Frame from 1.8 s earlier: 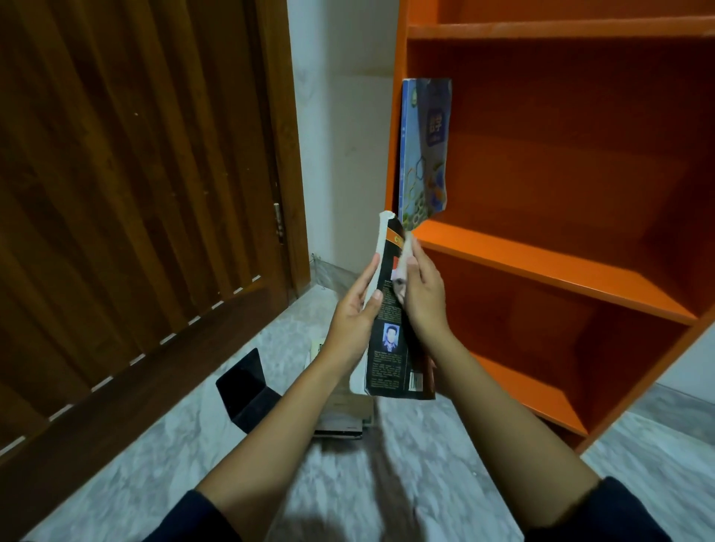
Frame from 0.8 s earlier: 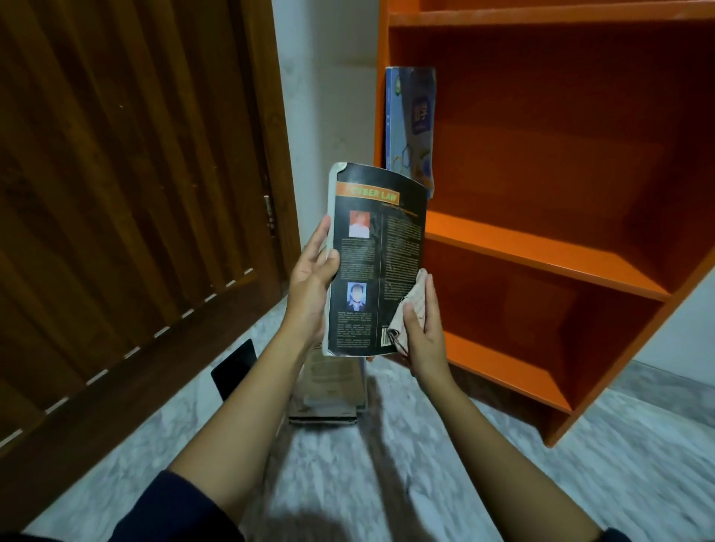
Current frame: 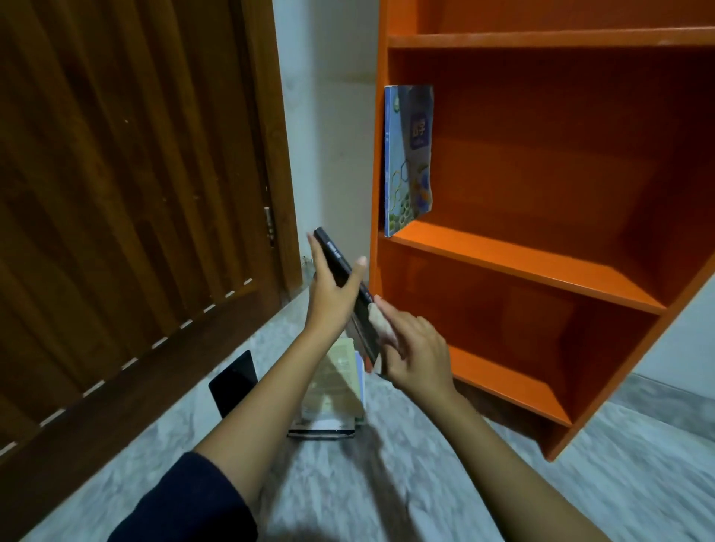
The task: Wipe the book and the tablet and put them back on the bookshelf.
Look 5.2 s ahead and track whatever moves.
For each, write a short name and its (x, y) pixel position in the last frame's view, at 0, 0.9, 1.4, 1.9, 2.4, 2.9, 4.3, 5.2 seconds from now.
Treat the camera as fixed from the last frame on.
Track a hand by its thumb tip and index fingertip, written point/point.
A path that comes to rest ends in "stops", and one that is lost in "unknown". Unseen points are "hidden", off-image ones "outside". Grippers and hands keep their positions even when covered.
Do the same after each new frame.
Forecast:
black Cyber Law book: (355, 300) (381, 321) (387, 303) (378, 300) (379, 305) (381, 283) (403, 245) (413, 174)
pale pink checked cloth: (381, 330) (374, 252) (399, 262) (378, 287) (412, 303) (400, 295) (449, 291) (442, 200)
left hand: (358, 254)/(312, 227) (353, 243)/(344, 213) (369, 239)/(363, 208) (339, 234)/(335, 208) (346, 239)/(342, 216) (355, 222)/(345, 200) (356, 180)/(346, 158) (403, 139)/(384, 106)
right hand: (390, 347)/(373, 294) (374, 236)/(376, 199) (408, 244)/(416, 218) (359, 293)/(346, 261) (415, 287)/(416, 265) (387, 294)/(395, 264) (432, 292)/(453, 256) (433, 198)/(436, 185)

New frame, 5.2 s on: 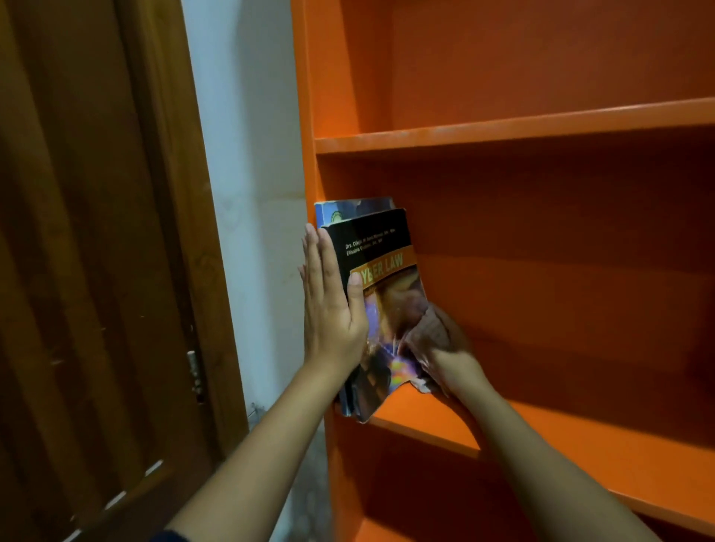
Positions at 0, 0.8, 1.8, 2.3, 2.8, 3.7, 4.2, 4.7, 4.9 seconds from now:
pale pink checked cloth: (425, 342) (387, 292) outside outside outside outside outside outside outside
left hand: (354, 270)/(317, 228) (351, 270)/(330, 232) (287, 495)/(278, 460) outside outside outside outside outside outside
right hand: (411, 340)/(413, 320) (389, 306)/(388, 269) outside/(349, 538) outside outside outside outside outside/(334, 454) (414, 532)/(404, 502)

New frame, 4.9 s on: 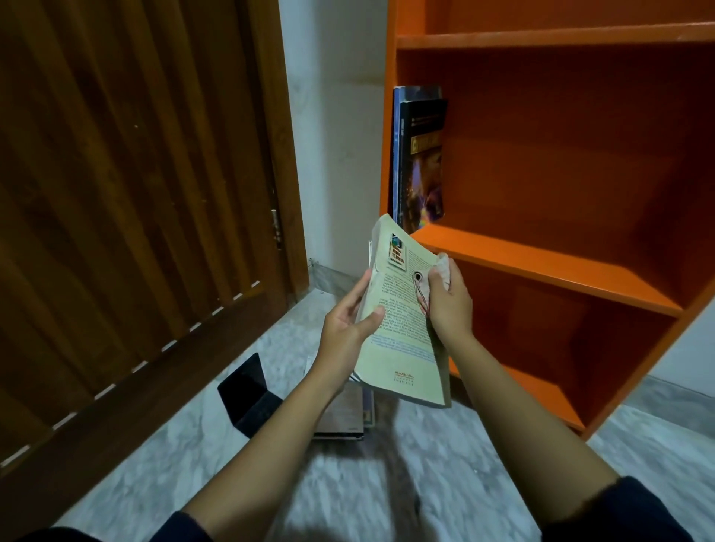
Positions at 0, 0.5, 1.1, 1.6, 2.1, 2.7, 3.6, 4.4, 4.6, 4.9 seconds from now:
pale green Kompilasi Hukum Telematika book: (403, 313) (406, 316) (389, 301) (370, 298) (390, 278) (382, 297) (369, 300) (388, 297) (382, 282) (374, 273)
pale pink checked cloth: (433, 282) (420, 283) (411, 316) (422, 338) (439, 352) (422, 347) (441, 320) (405, 265) (388, 295) (417, 318)
left hand: (386, 310)/(374, 269) (384, 308)/(371, 269) (367, 302)/(350, 271) (348, 303)/(330, 274) (356, 285)/(342, 255) (403, 267)/(341, 237) (340, 259)/(299, 229) (376, 248)/(344, 212) (353, 225)/(315, 202) (348, 230)/(314, 210)
right hand: (434, 265)/(429, 261) (404, 283)/(396, 255) (383, 309)/(377, 284) (412, 339)/(403, 314) (418, 333)/(436, 296) (403, 355)/(415, 292) (439, 305)/(443, 282) (414, 249)/(419, 226) (380, 289)/(377, 255) (414, 300)/(416, 276)

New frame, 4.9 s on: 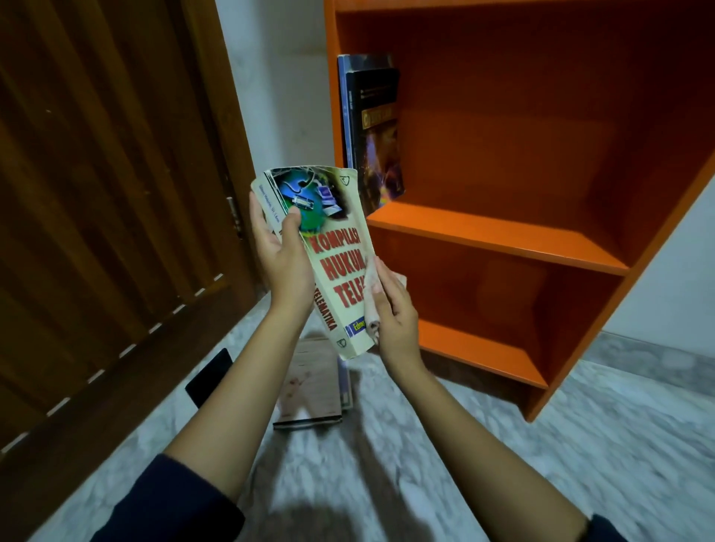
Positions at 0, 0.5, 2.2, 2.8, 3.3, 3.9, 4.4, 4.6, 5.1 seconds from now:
pale green Kompilasi Hukum Telematika book: (330, 257) (366, 247) (382, 155) (380, 151) (388, 148) stops
white Allah book: (309, 382) (309, 382) (309, 382) (309, 382) (309, 382) (309, 382) (310, 380) (315, 373) (319, 369)
pale pink checked cloth: (378, 300) (413, 299) (401, 156) (386, 182) (360, 301) (331, 390) (334, 405) (337, 405) (341, 400)
left hand: (295, 214)/(257, 194) (334, 197)/(298, 167) (372, 135)/(356, 103) (371, 137)/(361, 99) (324, 254)/(320, 235) (294, 389)/(285, 382) (307, 398)/(278, 381) (307, 385)/(287, 367) (301, 372)/(297, 357)
right hand: (373, 282)/(374, 257) (407, 254)/(402, 242) (408, 144)/(407, 127) (387, 150)/(385, 132) (360, 279)/(356, 264) (338, 374)/(337, 376) (334, 391)/(340, 380) (336, 387)/(335, 387) (345, 377)/(338, 380)

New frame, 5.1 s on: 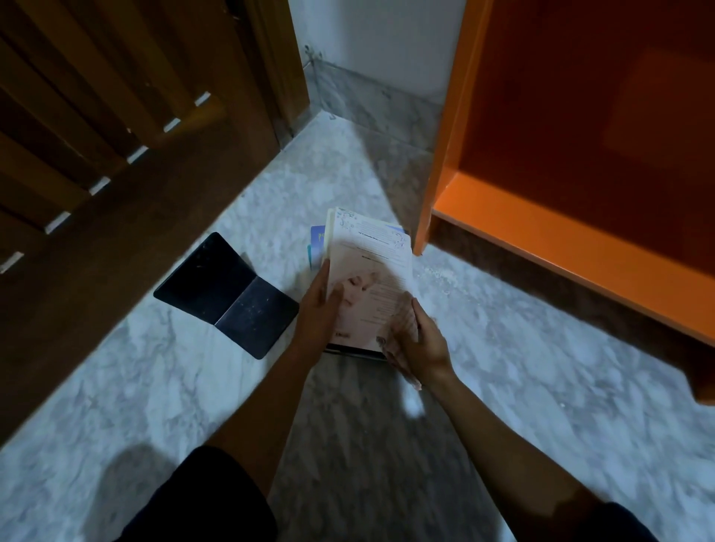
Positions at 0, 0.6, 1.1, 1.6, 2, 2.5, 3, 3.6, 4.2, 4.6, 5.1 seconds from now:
white Allah book: (368, 283) (361, 256) hidden hidden hidden hidden hidden hidden hidden hidden hidden
pale pink checked cloth: (400, 335) (375, 245) (572, 296) hidden hidden (636, 178) hidden hidden hidden hidden hidden
left hand: (339, 286)/(333, 258) (293, 246)/(281, 187) unknown
right hand: (410, 303)/(396, 299) (359, 238)/(365, 175) (561, 335)/(548, 92) unknown

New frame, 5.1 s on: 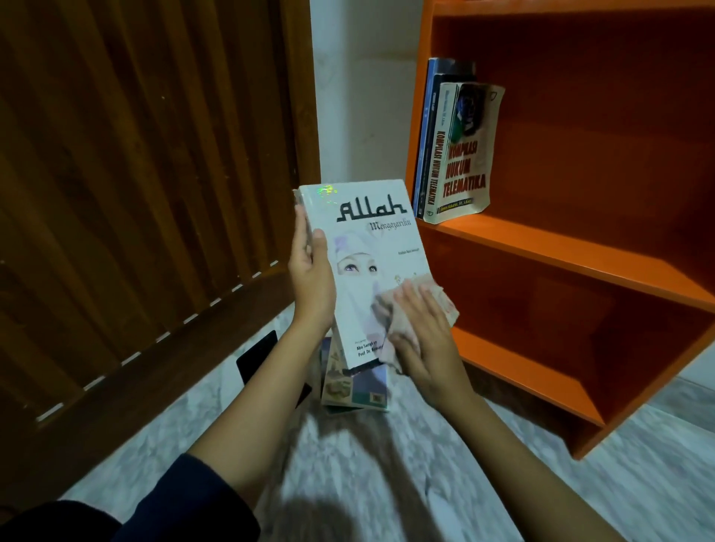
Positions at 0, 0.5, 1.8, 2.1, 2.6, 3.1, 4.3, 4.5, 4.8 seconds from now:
white Allah book: (366, 269) (404, 291) (376, 265) (406, 233) (481, 153) (465, 163) (477, 153) stops
pale pink checked cloth: (413, 315) (408, 225) (438, 316) (470, 285) (520, 194) (489, 187) (471, 189) (464, 195) (446, 251)
left hand: (319, 232)/(298, 208) (356, 242)/(342, 215) (328, 229)/(311, 211) (361, 196)/(340, 175) (455, 113)/(435, 82) (458, 131)/(443, 101) (468, 127)/(458, 91) (465, 132)/(460, 96) (437, 181)/(432, 158)
right hand: (392, 325)/(401, 284) (393, 215)/(391, 185) (441, 305)/(438, 279) (468, 255)/(476, 229) (521, 167)/(524, 148) (497, 164)/(498, 149) (484, 164)/(483, 148) (477, 167)/(476, 154) (453, 225)/(450, 211)

